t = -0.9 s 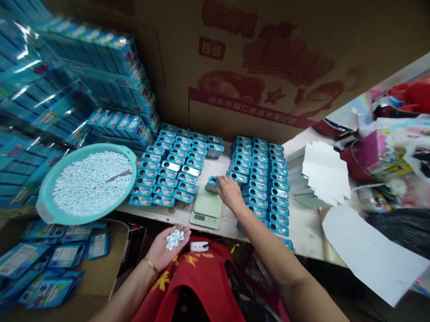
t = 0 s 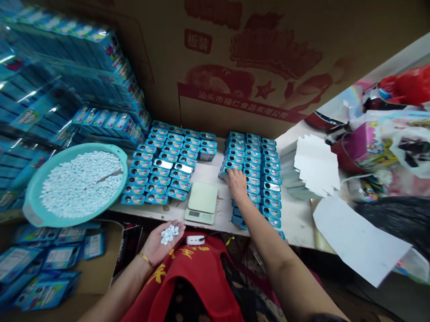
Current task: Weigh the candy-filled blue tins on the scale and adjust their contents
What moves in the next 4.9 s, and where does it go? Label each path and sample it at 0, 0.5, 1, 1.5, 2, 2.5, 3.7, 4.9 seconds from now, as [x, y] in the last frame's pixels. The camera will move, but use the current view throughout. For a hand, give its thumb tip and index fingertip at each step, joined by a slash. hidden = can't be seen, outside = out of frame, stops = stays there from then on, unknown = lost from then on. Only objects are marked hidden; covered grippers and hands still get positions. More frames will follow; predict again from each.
blue candy tin: [228, 174] [226, 181] [208, 199] stops
handful of white candies: [169, 234] [166, 239] [165, 243] [172, 248] [172, 250] [187, 221] [166, 239] [165, 240]
left hand: [172, 225]/[176, 221] [169, 228]/[173, 225] [169, 233]/[173, 229] [174, 237]/[180, 232] [178, 237]/[181, 237] [189, 212]/[194, 207] [169, 229]/[174, 224] [170, 230]/[176, 224]
right hand: [227, 177]/[227, 174] [231, 182]/[227, 183] [206, 206]/[198, 201] [188, 245]/[184, 236] [180, 249]/[177, 244] [200, 213]/[194, 211] [216, 214]/[214, 214] [192, 208]/[194, 203]

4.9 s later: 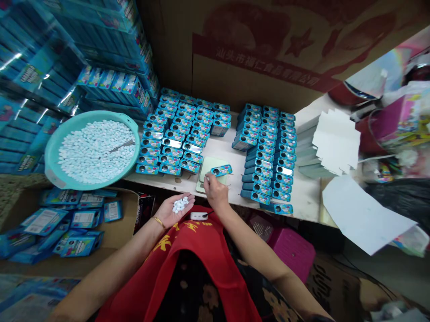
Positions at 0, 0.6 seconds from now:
left hand: [184, 197]/[189, 192] [188, 201]/[191, 201]
right hand: [205, 178]/[206, 174] [192, 211]/[189, 210]

